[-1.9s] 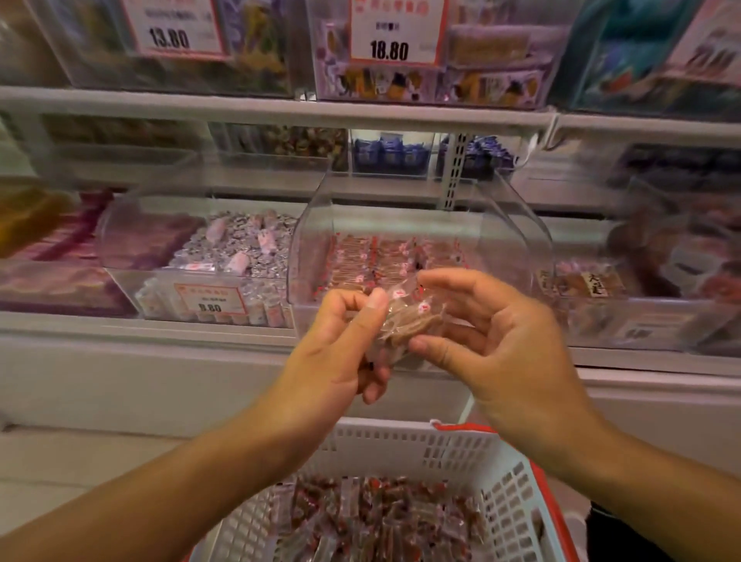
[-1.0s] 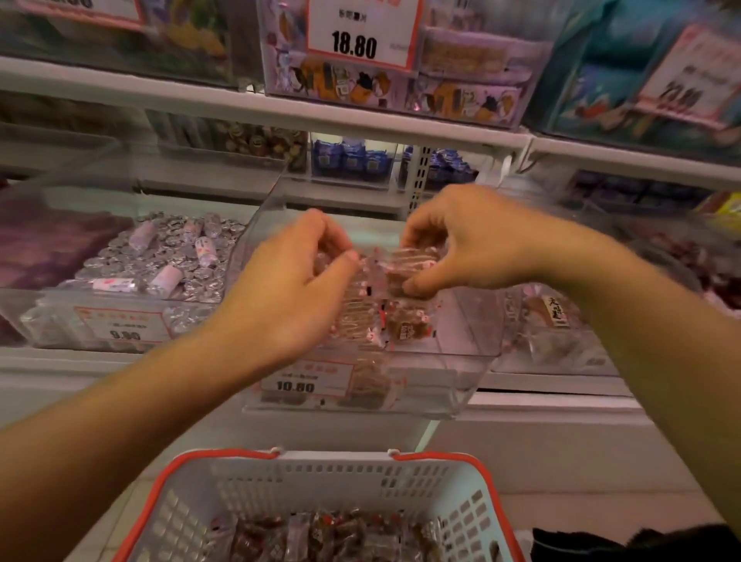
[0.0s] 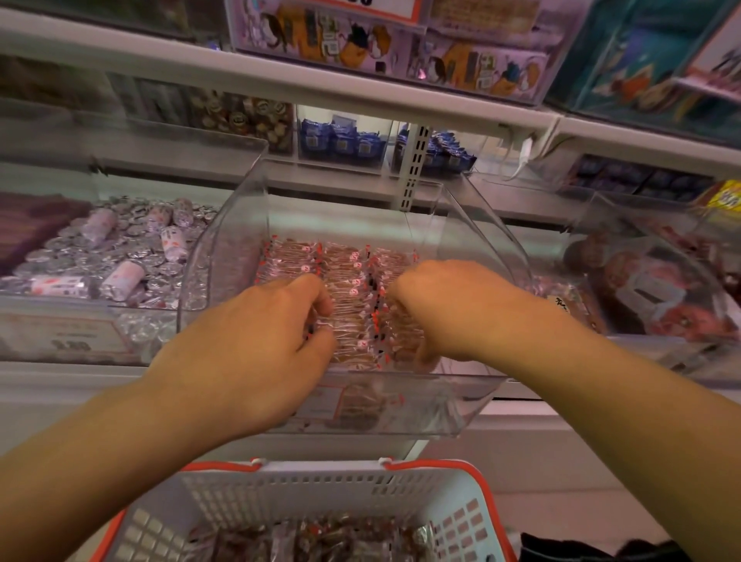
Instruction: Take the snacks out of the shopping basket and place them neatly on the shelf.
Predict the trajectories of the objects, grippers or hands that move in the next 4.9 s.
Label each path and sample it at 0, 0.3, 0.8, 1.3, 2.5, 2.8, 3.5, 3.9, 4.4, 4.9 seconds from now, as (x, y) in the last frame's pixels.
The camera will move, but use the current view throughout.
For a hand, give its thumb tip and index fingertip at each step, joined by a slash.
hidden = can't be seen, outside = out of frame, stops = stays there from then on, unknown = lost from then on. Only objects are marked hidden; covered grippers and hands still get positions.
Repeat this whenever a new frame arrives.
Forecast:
bunch of clear-wrapped brown snacks: (403, 334) (404, 334) (404, 371) hidden hidden hidden hidden hidden hidden hidden
left hand: (332, 325)/(333, 315) (333, 324)/(335, 314) (297, 533)/(281, 528) outside outside outside outside outside outside outside
right hand: (423, 355)/(416, 319) (430, 343)/(419, 325) outside outside outside outside outside outside outside outside/(298, 551)

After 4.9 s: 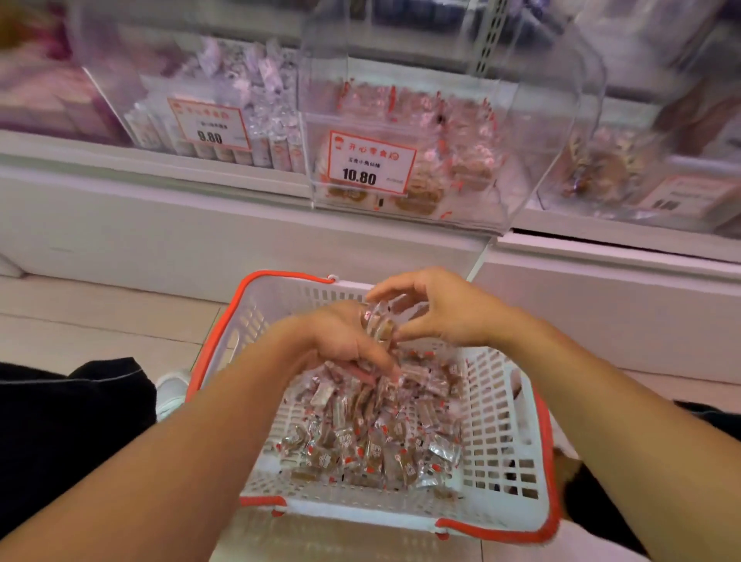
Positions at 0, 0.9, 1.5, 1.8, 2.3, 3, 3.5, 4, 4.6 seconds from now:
bunch of clear-wrapped brown snacks: (380, 330) (484, 58) (463, 153) (458, 152) (472, 99) hidden hidden hidden hidden
bunch of clear-wrapped brown snacks: hidden hidden hidden hidden hidden hidden hidden (357, 461) (365, 441)
left hand: (392, 377)/(395, 359) (443, 133)/(453, 100) (438, 112)/(439, 129) (439, 111)/(438, 124) (440, 75)/(433, 92) (336, 465)/(310, 445) (358, 443)/(350, 432) (345, 462)/(333, 466) (347, 433)/(351, 435)
right hand: (391, 341)/(367, 302) (484, 109)/(502, 86) (474, 192)/(465, 159) (461, 192)/(450, 152) (461, 99)/(460, 100) (367, 475)/(409, 423) (376, 466)/(384, 448) (364, 450)/(375, 454) (382, 438)/(379, 421)

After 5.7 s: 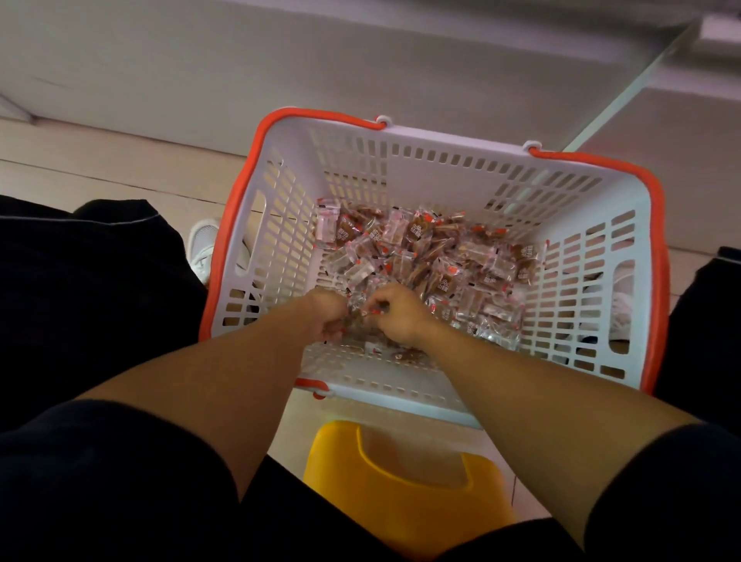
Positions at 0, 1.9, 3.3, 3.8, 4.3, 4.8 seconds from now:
bunch of clear-wrapped brown snacks: (361, 317) outside hidden outside outside outside
left hand: (340, 314)/(347, 313) outside unknown

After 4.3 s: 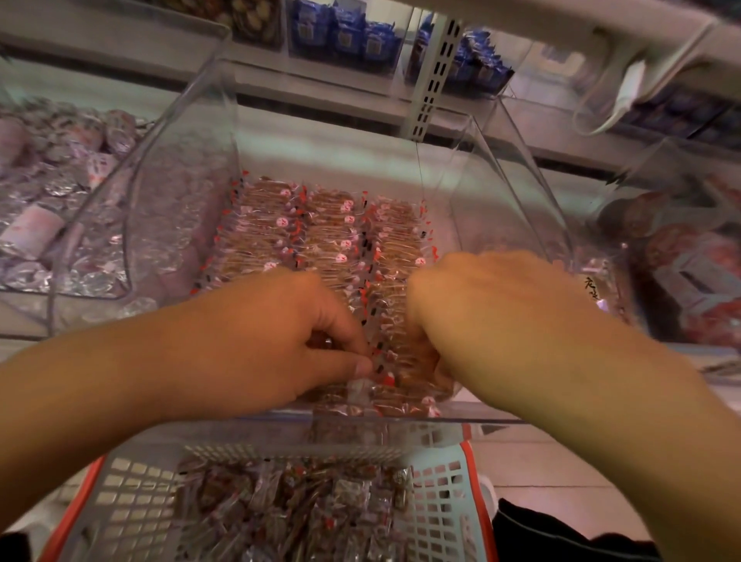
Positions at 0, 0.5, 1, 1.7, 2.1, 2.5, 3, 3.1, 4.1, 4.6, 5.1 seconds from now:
left hand: (388, 372)/(388, 374) (353, 350)/(348, 355) (331, 283)/(329, 314) (253, 553)/outside outside outside outside outside outside outside outside/(280, 553)
right hand: (404, 437)/(366, 406) (373, 386)/(380, 404) (373, 258)/(338, 251) outside outside/(382, 556) outside/(343, 518) outside outside outside outside/(215, 454) outside

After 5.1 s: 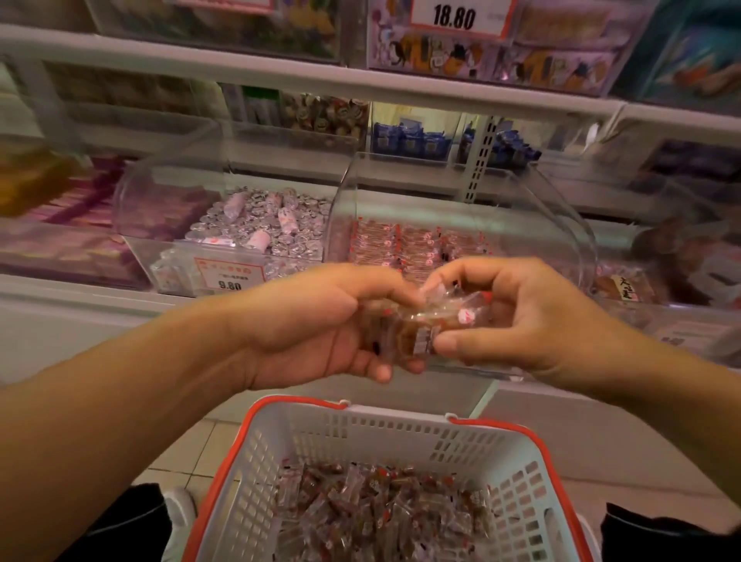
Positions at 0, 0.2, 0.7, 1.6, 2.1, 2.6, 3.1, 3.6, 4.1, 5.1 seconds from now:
bunch of clear-wrapped brown snacks: (426, 328) (412, 230) (378, 215) (375, 219) stops
bunch of clear-wrapped brown snacks: hidden hidden hidden hidden hidden hidden hidden outside outside (418, 402)
left hand: (427, 309)/(443, 319) (349, 200)/(336, 216) (333, 238)/(305, 263) (327, 236)/(304, 264) (336, 239)/(315, 264) (335, 471)/(314, 471) outside outside outside (427, 418)/(437, 456)
right hand: (441, 360)/(423, 308) (418, 248)/(412, 230) (368, 224)/(390, 201) (374, 221)/(403, 224) (379, 218)/(402, 231) (358, 444)/(367, 452) outside outside/(399, 557) outside (467, 448)/(440, 373)

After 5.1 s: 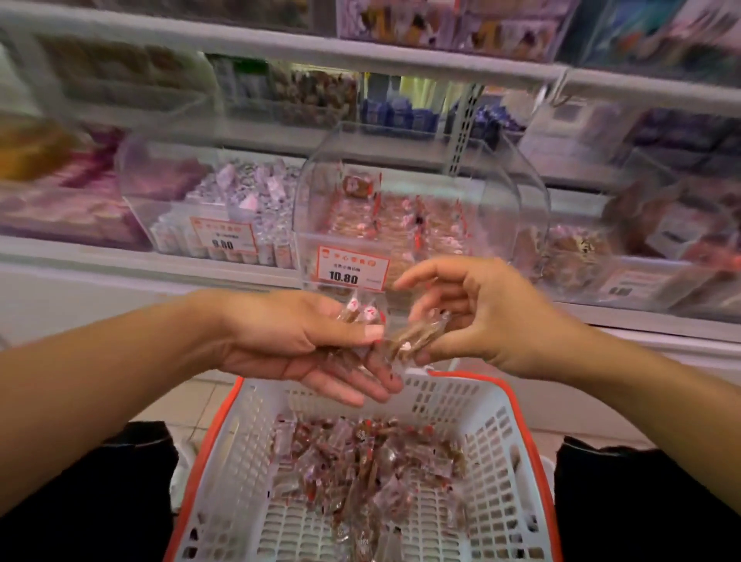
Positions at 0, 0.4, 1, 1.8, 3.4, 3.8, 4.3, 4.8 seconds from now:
bunch of clear-wrapped brown snacks: (386, 336) (391, 299) (406, 261) (362, 193) (350, 204) hidden hidden hidden
left hand: (382, 333)/(395, 371) (412, 331)/(431, 316) (402, 214)/(411, 244) (307, 200)/(291, 221) (314, 404)/(300, 404) (348, 503)/(304, 486) (348, 498)/(334, 488) (327, 530)/(309, 518)
right hand: (418, 362)/(397, 302) (407, 309)/(385, 236) (404, 275)/(398, 240) (351, 197)/(360, 180) (338, 381)/(347, 395) (373, 508)/(421, 466) (366, 496)/(376, 483) (389, 508)/(407, 498)

